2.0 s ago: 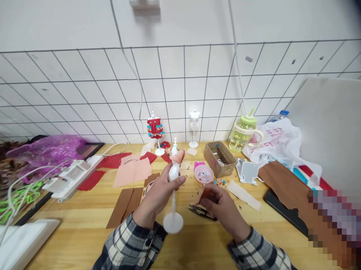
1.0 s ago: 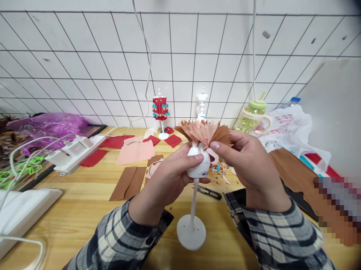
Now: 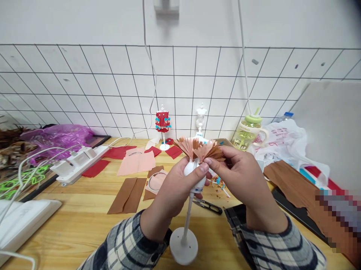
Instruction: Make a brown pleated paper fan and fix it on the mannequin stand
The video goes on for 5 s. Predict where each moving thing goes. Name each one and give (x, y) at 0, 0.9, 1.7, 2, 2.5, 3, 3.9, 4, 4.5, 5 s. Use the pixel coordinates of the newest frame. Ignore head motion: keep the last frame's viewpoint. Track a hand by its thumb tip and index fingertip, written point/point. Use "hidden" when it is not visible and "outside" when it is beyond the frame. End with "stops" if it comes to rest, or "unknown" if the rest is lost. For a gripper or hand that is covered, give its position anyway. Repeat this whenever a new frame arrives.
white mannequin stand: (193, 175) (198, 182) (195, 176) (196, 179) (193, 174) (195, 176) (189, 171) (193, 172) (185, 168) (190, 171)
left hand: (209, 165)/(206, 163) (208, 165)/(207, 171) (206, 162)/(204, 167) (207, 164)/(205, 170) (207, 164)/(202, 167) (208, 162)/(204, 168) (202, 166)/(197, 165) (203, 169)/(198, 169) (201, 162)/(196, 166) (204, 169)/(199, 169)
right hand: (205, 159)/(205, 163) (206, 162)/(208, 166) (211, 159)/(208, 160) (215, 158)/(211, 158) (218, 155)/(218, 150) (215, 156)/(213, 149) (214, 161)/(211, 159) (212, 163)/(209, 162) (211, 161)/(209, 157) (212, 163)/(205, 159)

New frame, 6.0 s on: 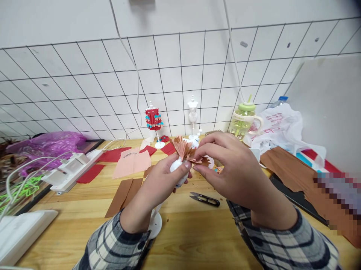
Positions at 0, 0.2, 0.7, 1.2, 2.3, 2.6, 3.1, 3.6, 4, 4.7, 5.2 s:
white mannequin stand: (178, 170) (180, 171) (180, 170) (182, 171) (184, 175) (185, 178) (184, 186) (156, 170) (162, 174) (179, 150) (179, 149)
brown and pink pleated paper fan: (189, 152) (190, 153) (191, 152) (193, 154) (192, 147) (193, 152) (192, 156) (145, 135) (153, 146) (176, 134) (176, 135)
left hand: (192, 160)/(191, 166) (196, 164)/(193, 165) (196, 164)/(193, 164) (198, 167)/(194, 167) (193, 162)/(193, 170) (196, 163)/(195, 173) (196, 164)/(199, 178) (152, 150)/(172, 158) (152, 165)/(178, 157) (149, 187)/(150, 188) (153, 185)/(153, 187)
right hand: (200, 161)/(197, 161) (205, 155)/(203, 155) (201, 156)/(202, 153) (201, 153)/(203, 148) (201, 153)/(199, 154) (202, 154)/(208, 148) (206, 158)/(214, 148) (166, 228)/(166, 220) (166, 212)/(161, 217) (182, 169)/(182, 170) (189, 173)/(187, 170)

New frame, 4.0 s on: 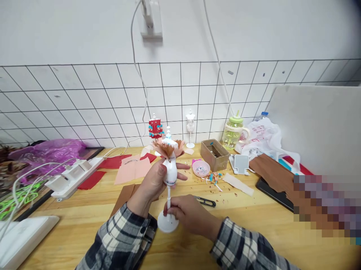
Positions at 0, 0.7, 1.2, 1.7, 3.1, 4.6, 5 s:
white mannequin stand: (170, 173) (179, 156) stops
brown and pink pleated paper fan: (165, 149) (177, 142) stops
thin white tape roll: hidden (156, 184) (157, 181) (152, 177) (144, 181) (167, 184) (168, 181)
small brown paper square: hidden (154, 198) (154, 198) (154, 198) (184, 200) (187, 217) (187, 214)
small pink paper square: hidden (155, 190) (155, 190) (155, 190) (190, 198) hidden hidden
left hand: (164, 163)/(181, 160) (152, 191)/(152, 192) (155, 189)/(155, 191) (150, 183)/(153, 179) (141, 193)/(138, 197) (172, 195)/(176, 184) (172, 194)/(174, 178)
right hand: (170, 210)/(165, 215) (182, 174)/(181, 175) (189, 177)/(187, 175) (194, 196)/(193, 198) (192, 195)/(190, 198) (184, 208)/(181, 205) (187, 210)/(186, 205)

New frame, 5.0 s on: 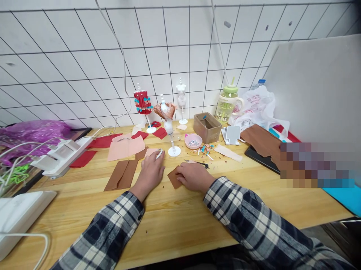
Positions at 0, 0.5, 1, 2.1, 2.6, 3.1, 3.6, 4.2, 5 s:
thin white tape roll: (159, 155) (157, 153) (156, 155) (169, 162) (167, 165) (166, 164) (166, 164) (142, 157) (141, 161)
small pink paper square: hidden hidden (189, 169) (201, 157) stops
left hand: (163, 166)/(165, 152) (169, 167)/(165, 150) (172, 174)/(167, 153) (176, 172)/(178, 178) (176, 173)/(175, 181) (174, 171)/(174, 178) (172, 169)/(172, 176) (150, 161)/(147, 157) (177, 184)/(179, 182)
right hand: (178, 178)/(178, 174) (179, 178)/(179, 175) (192, 166)/(192, 161) (178, 168)/(177, 153) (178, 170)/(176, 164) (177, 170)/(175, 164) (183, 164)/(182, 166) (183, 165)/(181, 149) (182, 173)/(181, 151)

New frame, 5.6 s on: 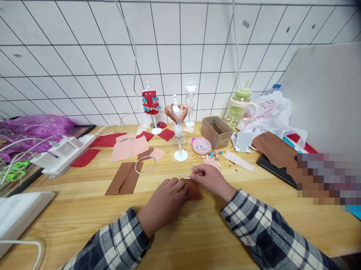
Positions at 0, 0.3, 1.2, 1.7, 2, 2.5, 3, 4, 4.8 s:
thin white tape roll: (146, 165) (146, 165) (146, 165) (146, 165) (146, 165) (146, 165) (146, 165) (146, 165) (154, 156)
left hand: (185, 196)/(187, 192) (187, 198)/(188, 191) (185, 198)/(191, 188) (185, 199)/(191, 187) (185, 200)/(191, 189) (187, 200)/(190, 187) (191, 202)/(189, 187) (174, 178)/(176, 167) (156, 163)/(153, 168)
right hand: (192, 176)/(193, 178) (190, 176)/(191, 180) (191, 176)/(191, 180) (190, 175)/(191, 178) (189, 176)/(190, 177) (190, 176)/(192, 178) (190, 178)/(194, 176) (193, 180)/(192, 176) (190, 177)/(189, 167)

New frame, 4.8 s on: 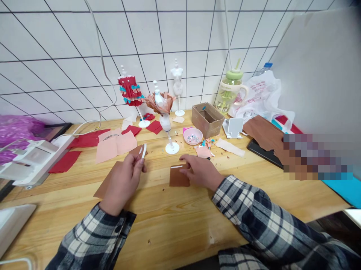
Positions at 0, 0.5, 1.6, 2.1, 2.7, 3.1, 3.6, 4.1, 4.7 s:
thin white tape roll: (142, 154) (179, 161) (168, 168) (168, 176) (132, 159) (129, 165) stops
left hand: (145, 161)/(143, 167) (182, 174)/(184, 164) (175, 175)/(175, 175) (171, 175)/(170, 181) (140, 160)/(134, 162) (172, 170)/(169, 158) (179, 173)/(177, 177) (176, 169)/(176, 171) (177, 170)/(179, 170)
right hand: (183, 170)/(181, 160) (187, 162)/(184, 153) (181, 169)/(179, 160) (179, 174)/(177, 177) (187, 167)/(182, 149) (185, 168)/(180, 145) (183, 170)/(181, 148) (184, 166)/(182, 160) (181, 167)/(180, 168)

